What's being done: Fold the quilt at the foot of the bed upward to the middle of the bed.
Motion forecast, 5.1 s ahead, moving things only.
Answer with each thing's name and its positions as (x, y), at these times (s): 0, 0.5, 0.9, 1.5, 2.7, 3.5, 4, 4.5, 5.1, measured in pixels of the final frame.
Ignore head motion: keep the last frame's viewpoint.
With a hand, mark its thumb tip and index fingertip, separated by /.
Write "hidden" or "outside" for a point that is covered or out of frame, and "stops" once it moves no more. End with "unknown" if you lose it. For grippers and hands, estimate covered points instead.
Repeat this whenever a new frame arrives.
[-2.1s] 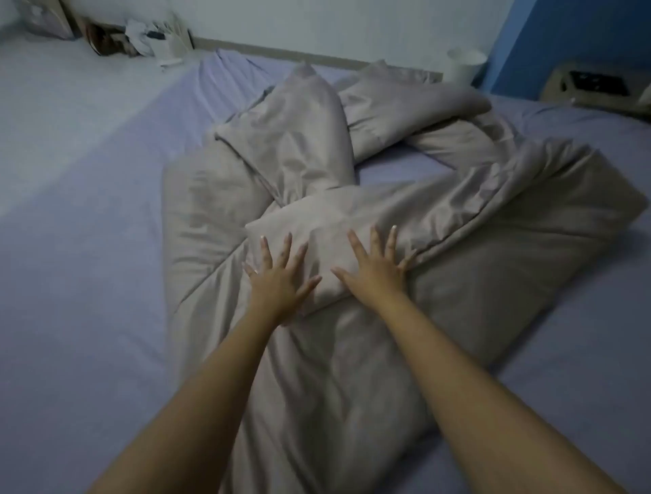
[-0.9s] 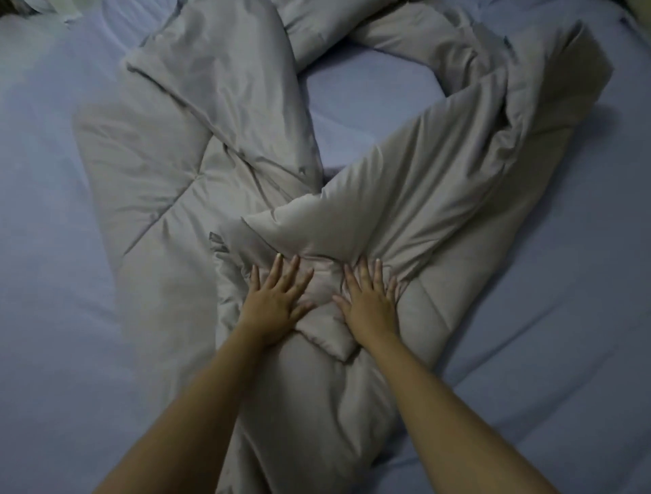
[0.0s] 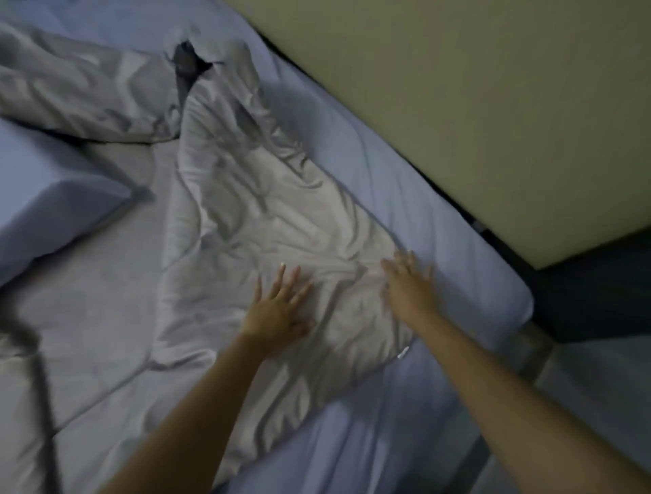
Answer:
beige-grey quilt: (193, 275) (225, 256) (306, 249) (293, 257) (69, 289) stops
left hand: (308, 326)/(298, 298) (327, 304)/(324, 288) (451, 280)/(441, 271) (446, 315)/(433, 278) outside outside unknown
right hand: (388, 281)/(385, 258) (386, 287)/(390, 277) (503, 263)/(506, 249) (471, 288)/(495, 265) (130, 369)/(171, 326) outside outside unknown

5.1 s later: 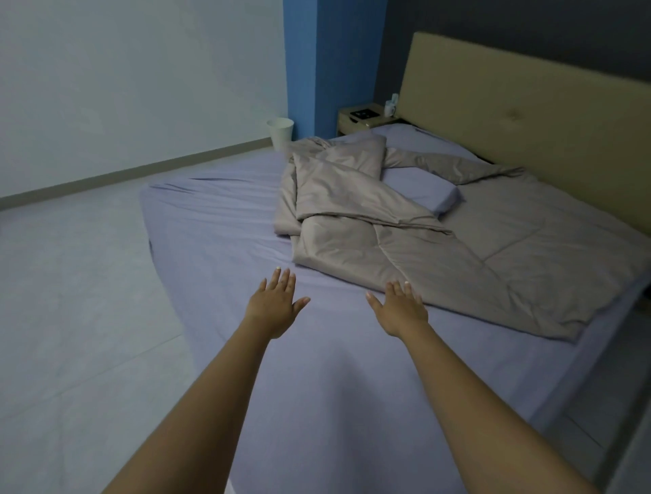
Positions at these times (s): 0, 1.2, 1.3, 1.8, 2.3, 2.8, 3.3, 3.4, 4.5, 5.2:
beige-grey quilt: (442, 234) (442, 234) (442, 234) (442, 234) (402, 218) (401, 232) (391, 245) (388, 246) (375, 299) (350, 344)
left hand: (306, 296)/(291, 271) (227, 230)/(230, 213) (237, 225)/(240, 207) (269, 202)/(271, 192) (313, 213)/(316, 198) (308, 229)/(309, 227) (269, 268)/(272, 261) (261, 282)/(264, 273) outside outside
right hand: (369, 294)/(391, 281) (284, 239)/(312, 237) (293, 235)/(322, 235) (304, 207)/(324, 208) (322, 208)/(338, 198) (321, 228)/(328, 227) (286, 264)/(293, 265) (280, 277)/(287, 277) outside outside

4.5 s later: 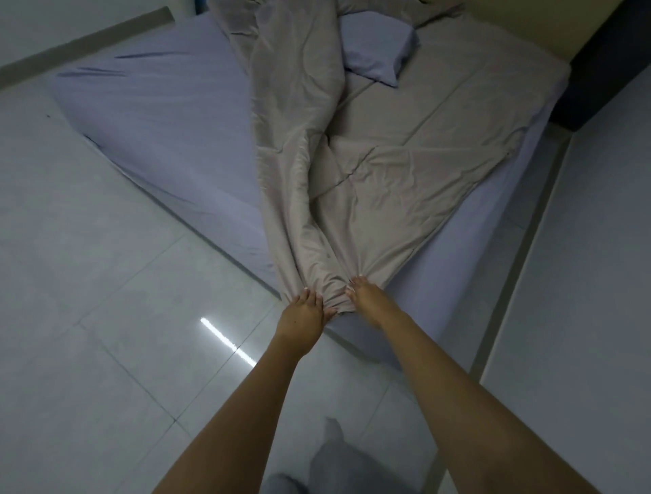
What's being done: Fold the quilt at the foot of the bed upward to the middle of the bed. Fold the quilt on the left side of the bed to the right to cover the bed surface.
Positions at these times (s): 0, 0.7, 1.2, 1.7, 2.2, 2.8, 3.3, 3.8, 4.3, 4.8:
beige-grey quilt: (376, 138) (365, 182) (372, 163) (374, 135) stops
left hand: (330, 307)/(317, 290) (346, 434)/(328, 420) (342, 371)/(333, 344) (285, 225)/(277, 206) (193, 92)/(199, 78) outside outside outside outside outside
right hand: (352, 292)/(352, 281) (363, 391)/(369, 381) (386, 348)/(392, 339) (344, 226)/(359, 220) (276, 124)/(302, 134) (202, 20)/(231, 38) outside/(164, 17) outside outside outside

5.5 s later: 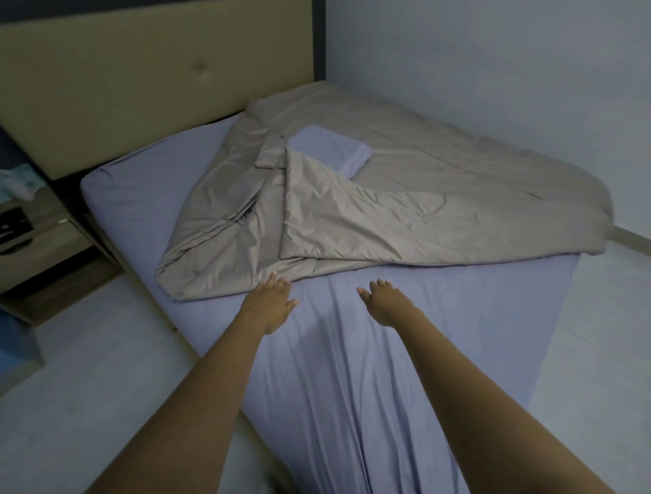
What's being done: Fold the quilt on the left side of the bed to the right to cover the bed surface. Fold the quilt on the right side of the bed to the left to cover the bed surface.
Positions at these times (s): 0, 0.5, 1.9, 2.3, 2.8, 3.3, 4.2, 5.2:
beige-grey quilt: (376, 194) (334, 196) (404, 280) (448, 343) (570, 453) outside (384, 244) (384, 244)
left hand: (296, 296)/(288, 276) (298, 242)/(298, 229) (352, 426)/(335, 416) outside outside outside outside (107, 296)/(109, 263)
right hand: (365, 293)/(371, 284) (322, 234)/(334, 231) (375, 407)/(384, 403) outside outside outside outside (237, 303)/(277, 296)

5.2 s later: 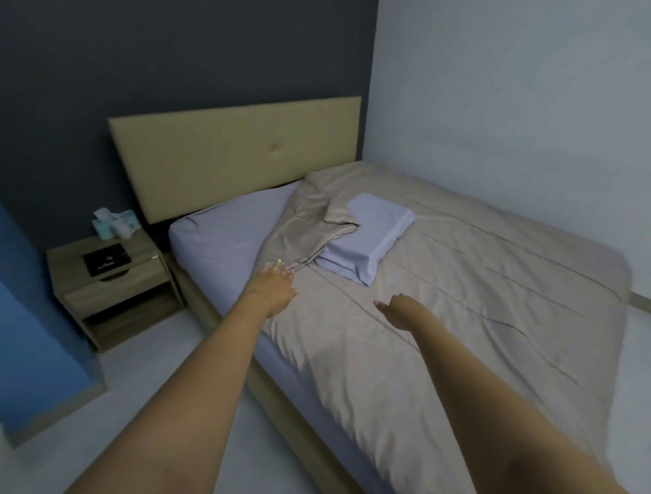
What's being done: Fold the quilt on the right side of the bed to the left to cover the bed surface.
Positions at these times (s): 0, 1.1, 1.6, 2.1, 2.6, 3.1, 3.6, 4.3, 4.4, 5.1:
beige-grey quilt: (437, 275) (437, 275) (437, 275) (437, 275) (378, 290) (354, 286) (315, 236) (305, 247) (304, 247) (297, 248)
left hand: (297, 286)/(290, 266) (253, 189)/(261, 184) (275, 192)/(283, 190) (294, 200)/(302, 198) (336, 217)/(344, 211) (317, 221)/(323, 220) (220, 215)/(227, 217) (205, 232)/(207, 233) (201, 229)/(203, 233) (194, 229)/(196, 224)
right hand: (377, 301)/(396, 303) (286, 209)/(298, 216) (292, 211)/(304, 211) (305, 207)/(313, 216) (337, 225)/(349, 226) (326, 224)/(337, 226) (252, 207)/(262, 208) (210, 231)/(217, 239) (208, 227)/(214, 237) (199, 231)/(212, 230)

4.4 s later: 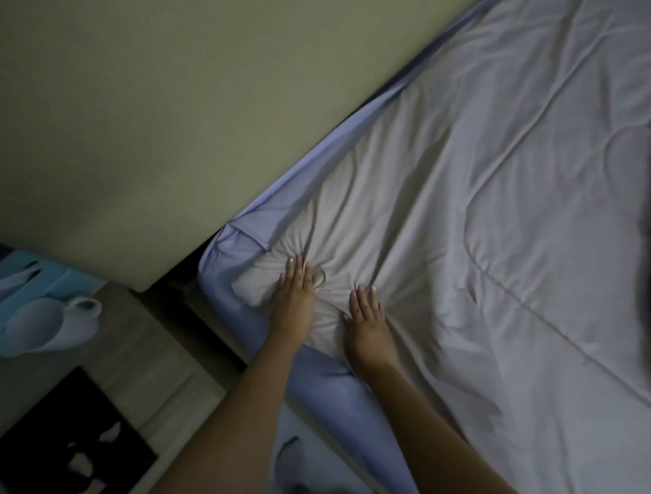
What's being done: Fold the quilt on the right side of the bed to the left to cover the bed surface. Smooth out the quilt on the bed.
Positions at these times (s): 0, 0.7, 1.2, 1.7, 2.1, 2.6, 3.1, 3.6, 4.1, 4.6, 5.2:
beige-grey quilt: (498, 244) (490, 254) outside stops
left hand: (311, 295)/(304, 287) (294, 305)/(286, 273) (401, 268)/(389, 220) outside unknown
right hand: (346, 306)/(351, 310) (326, 328)/(348, 300) (525, 324)/(551, 301) outside unknown

